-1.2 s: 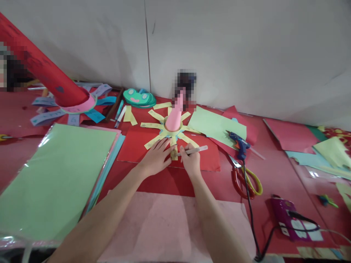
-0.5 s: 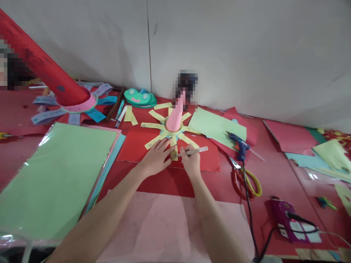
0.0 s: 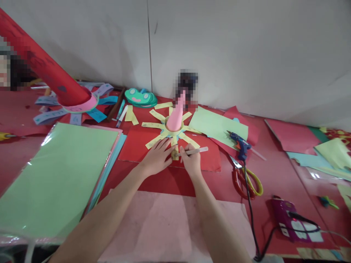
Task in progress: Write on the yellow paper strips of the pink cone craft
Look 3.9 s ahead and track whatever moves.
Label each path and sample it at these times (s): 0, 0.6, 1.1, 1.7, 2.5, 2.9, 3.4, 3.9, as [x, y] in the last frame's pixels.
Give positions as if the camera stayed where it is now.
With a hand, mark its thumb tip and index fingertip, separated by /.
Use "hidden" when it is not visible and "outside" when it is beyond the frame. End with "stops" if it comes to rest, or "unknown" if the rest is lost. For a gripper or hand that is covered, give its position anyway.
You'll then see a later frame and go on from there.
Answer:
pink cone craft with yellow strips: [174, 124] [174, 124] [174, 123] [175, 123] [168, 119] [169, 123] [173, 126] [174, 126]
white pen: [194, 151] [202, 154] [198, 154] [195, 153] [200, 152] [198, 153] [194, 157] [195, 157]
left hand: [171, 156]/[176, 146] [168, 154]/[175, 144] [158, 143]/[167, 142] [162, 147]/[173, 144] [163, 141]/[170, 137] [151, 134]/[155, 139] [155, 135]/[158, 141] [163, 141]/[164, 134]
right hand: [181, 146]/[186, 155] [193, 141]/[191, 142] unknown

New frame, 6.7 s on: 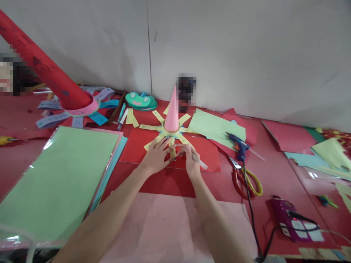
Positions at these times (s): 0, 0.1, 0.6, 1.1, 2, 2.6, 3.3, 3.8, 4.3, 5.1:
white pen: [197, 159] [196, 159] [189, 158] [190, 158] [198, 155] [193, 154] stops
left hand: [172, 157]/[174, 146] [172, 157]/[175, 146] [146, 136]/[147, 133] [168, 152]/[175, 148] [171, 157]/[175, 144] stops
right hand: [187, 145]/[177, 147] [185, 144]/[177, 146] [181, 146]/[175, 149] [181, 145]/[176, 147] [187, 144]/[186, 150] [179, 146]/[185, 155] [177, 147]/[183, 156] [177, 147]/[183, 156] [182, 146]/[187, 155] [182, 147]/[188, 155]

